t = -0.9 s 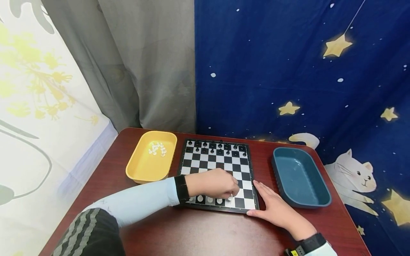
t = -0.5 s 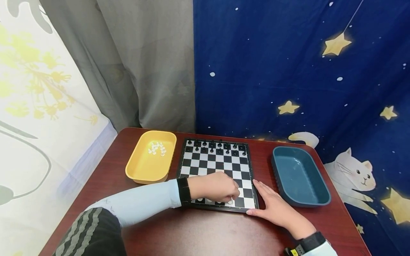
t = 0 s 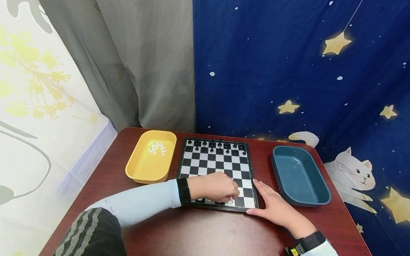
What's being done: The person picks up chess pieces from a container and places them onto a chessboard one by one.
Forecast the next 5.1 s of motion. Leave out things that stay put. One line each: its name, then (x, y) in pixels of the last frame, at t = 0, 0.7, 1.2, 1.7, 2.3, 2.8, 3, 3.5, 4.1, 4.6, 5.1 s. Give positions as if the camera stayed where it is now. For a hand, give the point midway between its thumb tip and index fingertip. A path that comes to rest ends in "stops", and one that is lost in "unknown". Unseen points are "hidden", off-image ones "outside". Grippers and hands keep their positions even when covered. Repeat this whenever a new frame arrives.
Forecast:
white chess knight: hidden hidden hidden hidden hidden hidden hidden (162, 148) (187, 152) (222, 174) (238, 194)
left hand: (235, 198) (212, 166) (179, 143) (170, 143) (165, 151) (164, 151) (164, 151) (164, 147) (190, 153) (226, 173) (242, 192)

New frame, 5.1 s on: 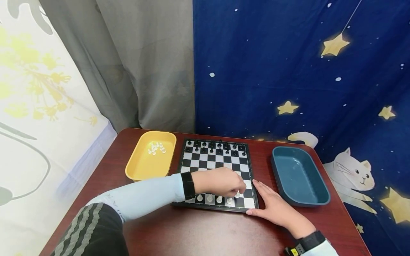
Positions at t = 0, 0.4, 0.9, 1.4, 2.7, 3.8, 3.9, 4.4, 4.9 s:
white chess rook: hidden hidden hidden hidden hidden (165, 141) (167, 139) (198, 149) (238, 181)
left hand: (241, 193) (244, 199) (243, 200) (242, 195) (171, 144) (172, 143) (174, 140) (204, 150) (243, 183)

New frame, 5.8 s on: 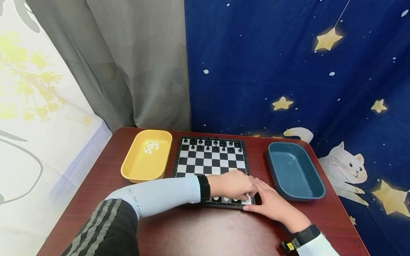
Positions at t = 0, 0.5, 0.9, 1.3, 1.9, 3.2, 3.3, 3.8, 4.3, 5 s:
white chess pawn: hidden hidden hidden hidden hidden (146, 150) (146, 150) (149, 148) (167, 165) (179, 183)
left hand: (251, 197) (250, 198) (250, 192) (238, 176) (188, 148) (147, 148) (147, 148) (152, 147) (170, 164) (182, 183)

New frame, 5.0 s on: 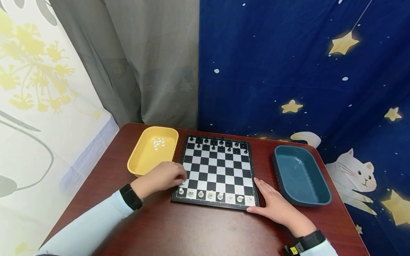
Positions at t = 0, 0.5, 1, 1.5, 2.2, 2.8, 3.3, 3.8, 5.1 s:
white chess pawn: hidden hidden hidden hidden (155, 142) (155, 140) (165, 144) (183, 163) (193, 183)
left hand: (187, 182) (187, 181) (169, 153) (156, 140) (157, 143) (158, 141) (169, 145) (188, 164) (198, 183)

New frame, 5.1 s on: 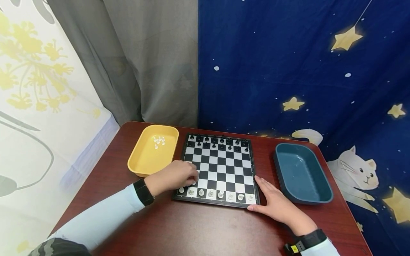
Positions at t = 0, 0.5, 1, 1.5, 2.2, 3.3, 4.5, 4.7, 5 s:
white chess pawn: hidden hidden hidden (157, 137) (156, 138) (156, 135) (203, 183) stops
left hand: (198, 182) (186, 159) (165, 140) (157, 137) (157, 136) (159, 137) (207, 182) stops

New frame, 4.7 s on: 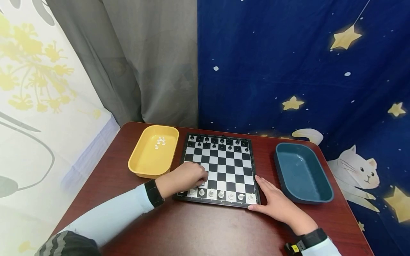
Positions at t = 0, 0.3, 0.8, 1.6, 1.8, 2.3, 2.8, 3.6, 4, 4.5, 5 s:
white chess pawn: (161, 137) (161, 137) (161, 137) (161, 137) (161, 137) (161, 137) (160, 138) (161, 135) (177, 142) (204, 165) (213, 184)
left hand: (207, 182) (207, 183) (206, 180) (169, 139) (166, 134) (161, 133) (160, 134) (164, 135) (181, 141) (209, 165) (217, 183)

